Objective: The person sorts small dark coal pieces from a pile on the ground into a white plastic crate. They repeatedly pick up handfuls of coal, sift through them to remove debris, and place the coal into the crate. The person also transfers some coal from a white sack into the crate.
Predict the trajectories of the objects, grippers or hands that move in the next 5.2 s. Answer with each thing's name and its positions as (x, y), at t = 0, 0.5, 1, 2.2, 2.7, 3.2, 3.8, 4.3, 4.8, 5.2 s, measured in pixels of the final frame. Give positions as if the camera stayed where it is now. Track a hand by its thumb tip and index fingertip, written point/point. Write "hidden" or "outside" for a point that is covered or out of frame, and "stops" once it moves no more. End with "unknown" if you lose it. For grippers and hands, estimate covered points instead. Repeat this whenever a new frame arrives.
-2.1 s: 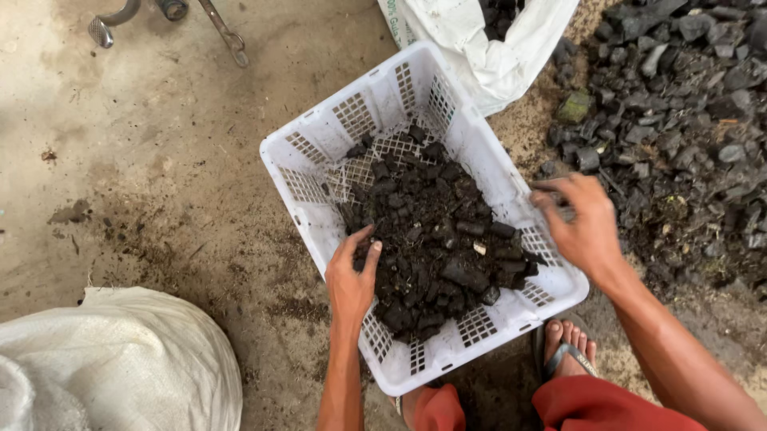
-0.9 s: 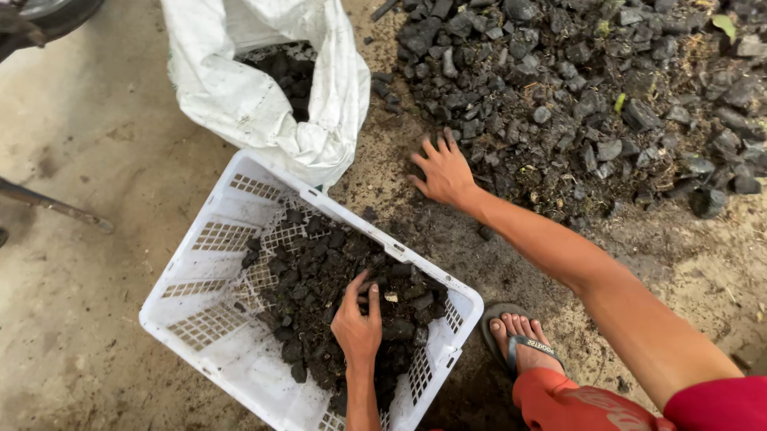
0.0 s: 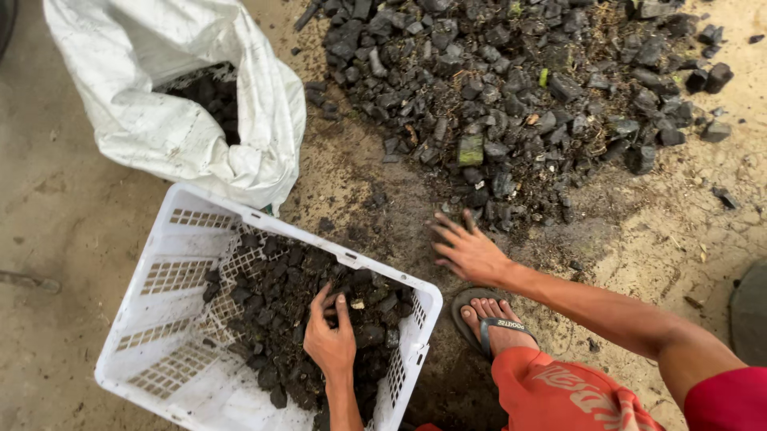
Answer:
root clump with green stalk: hidden hidden hidden hidden hidden hidden (555, 136) (553, 118) (576, 108) (544, 130)
left hand: (339, 295)/(327, 286) (344, 270)/(322, 255) (419, 215)/(398, 190) (423, 213)/(395, 186) (419, 213)/(391, 189) stops
right hand: (436, 256)/(433, 237) (527, 122)/(540, 104) (578, 99)/(589, 96) (585, 40)/(593, 29) (581, 46)/(593, 41) (540, 107)/(566, 76) (554, 153)/(554, 154) (576, 136)/(568, 125) (581, 121)/(576, 112) (541, 139)/(544, 135)

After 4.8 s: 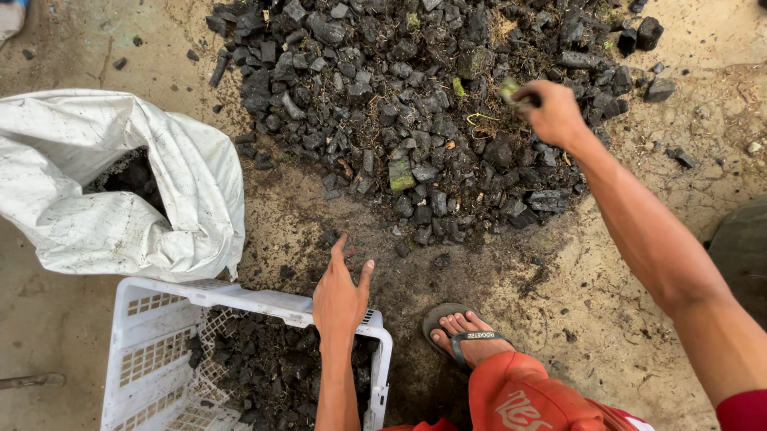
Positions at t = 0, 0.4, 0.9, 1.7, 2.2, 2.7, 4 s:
root clump with green stalk: (512, 96) (486, 125) (490, 104) (504, 94) (466, 164) (475, 174) (570, 183)
left hand: (371, 261)/(340, 237) (370, 260)/(341, 236) (372, 261)/(344, 237) (371, 257)/(343, 237) (372, 258)/(344, 238) (373, 260)/(348, 239) (378, 266)/(356, 245)
right hand: (520, 109)/(514, 99) (484, 136)/(488, 129) (478, 121)/(494, 115) (497, 103)/(494, 95) (469, 177)/(467, 171) (472, 197)/(473, 176) (612, 170)/(591, 151)

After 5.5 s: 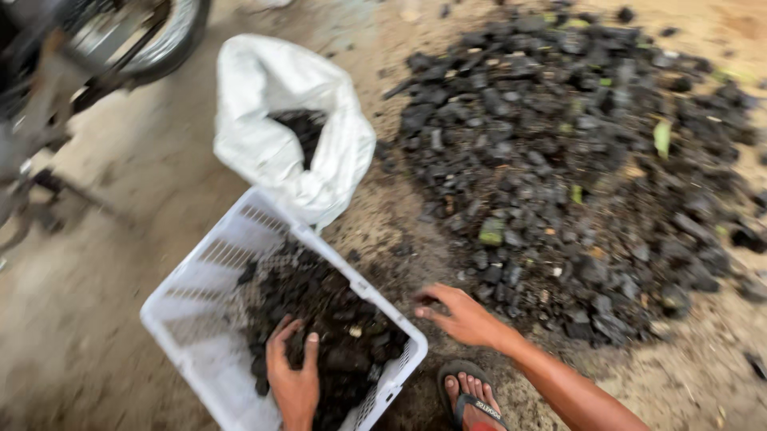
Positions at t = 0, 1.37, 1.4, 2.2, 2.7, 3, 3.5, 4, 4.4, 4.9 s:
white plastic crate: (285, 323) (304, 335) (306, 335) (273, 351) (314, 344) (315, 351) (307, 361) (299, 362) stops
brownish charcoal chunk: hidden hidden hidden (337, 382) (337, 382) (337, 382) (331, 383) (325, 385) (320, 387) (300, 376)
left hand: (314, 335)/(298, 323) outside outside outside outside/(260, 430) (265, 425)/(259, 421) (276, 407)/(233, 403) (350, 358)/(332, 330) (360, 399)/(346, 349) (336, 370)/(319, 340)
right hand: (420, 313)/(418, 298) (401, 363)/(416, 347) (404, 366)/(419, 350) (392, 419)/(402, 396) (434, 368)/(441, 361) (419, 348)/(440, 345) (344, 330)/(365, 300) (383, 335)/(390, 313) (389, 324)/(388, 307) (377, 315)/(376, 308)

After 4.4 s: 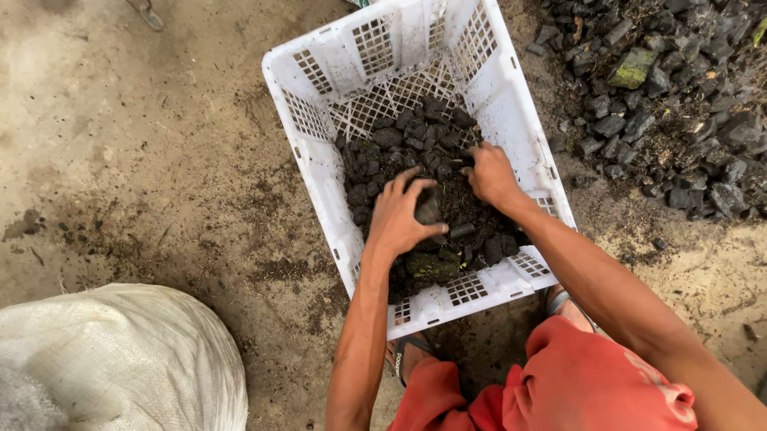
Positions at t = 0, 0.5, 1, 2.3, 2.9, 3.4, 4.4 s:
brownish charcoal chunk: (429, 206) (411, 189) (413, 137) (411, 146) (403, 145) stops
left hand: (447, 235)/(431, 186) (424, 203)/(404, 171) (421, 146)/(388, 126) (430, 187)/(422, 164) (427, 236)/(420, 206) (408, 225)/(399, 213) (393, 203)/(378, 191)
right hand: (466, 173)/(466, 155) (462, 158)/(459, 151) (443, 169)/(450, 155) (439, 186)/(442, 180) (446, 171)/(446, 167) (422, 213)/(430, 177) (423, 231)/(421, 194)

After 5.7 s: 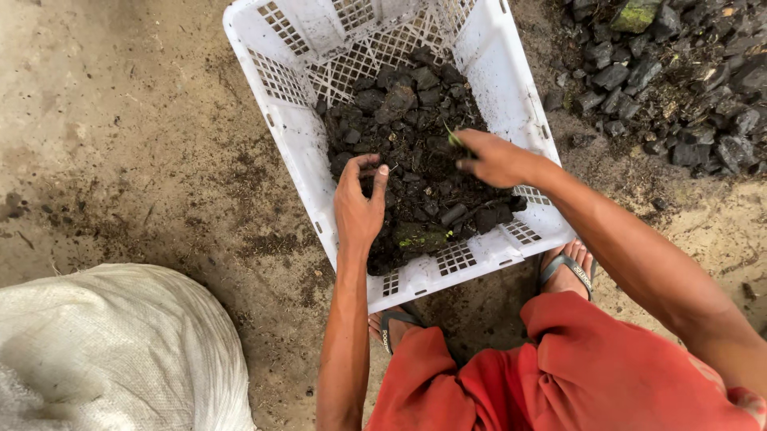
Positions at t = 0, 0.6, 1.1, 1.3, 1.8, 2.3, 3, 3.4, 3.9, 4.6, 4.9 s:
white plastic crate: (401, 138) (401, 138) (401, 138) (401, 138) (401, 138) (401, 138) (401, 138) (401, 138) (401, 138) (404, 118) (384, 133)
small green seedling: (454, 140) (459, 153) (390, 156) (406, 152) (599, 164) outside outside outside hidden hidden hidden
left hand: (385, 166)/(375, 161) (392, 171)/(374, 158) (394, 178)/(372, 160) (396, 171)/(376, 155) (393, 153)/(375, 137) unknown
right hand: (458, 165)/(448, 144) (458, 180)/(455, 178) (414, 161)/(391, 144) (415, 164)/(396, 148) (518, 203)/(507, 186) outside (627, 188)/(616, 172) outside outside (555, 124)/(563, 113) (550, 155)/(556, 148)

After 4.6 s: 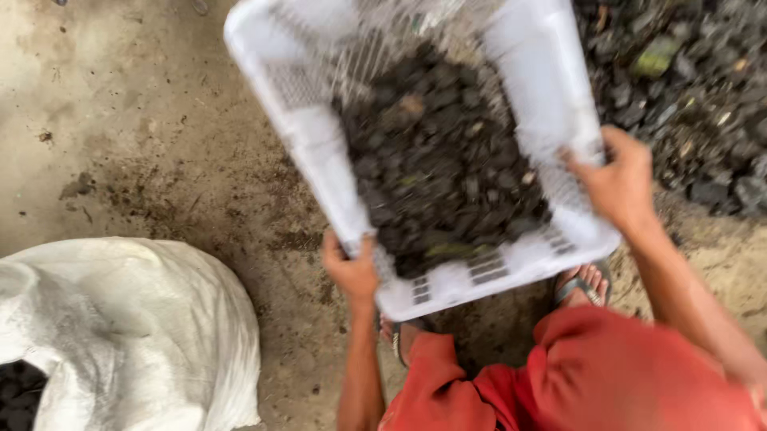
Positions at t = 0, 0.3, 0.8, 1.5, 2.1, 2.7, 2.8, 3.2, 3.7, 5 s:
white plastic crate: (425, 138) (407, 148) (464, 170) (414, 164) (430, 159) stops
left hand: (366, 230)/(353, 226) (346, 229)/(337, 222) (320, 211)/(323, 210) (321, 220)/(312, 217) (364, 218)/(341, 220) (401, 180)/(385, 170) (417, 169)/(405, 159) (439, 151)/(429, 139) (409, 152)/(401, 144) (405, 131)/(399, 128)
right hand: (561, 153)/(569, 145) (554, 181)/(562, 176) (581, 143)/(582, 140) (512, 151)/(523, 140) (425, 195)/(426, 150) (477, 199)/(472, 192) (477, 185)/(477, 179) (454, 193)/(453, 184) (463, 165)/(464, 152) (443, 183)/(439, 178)

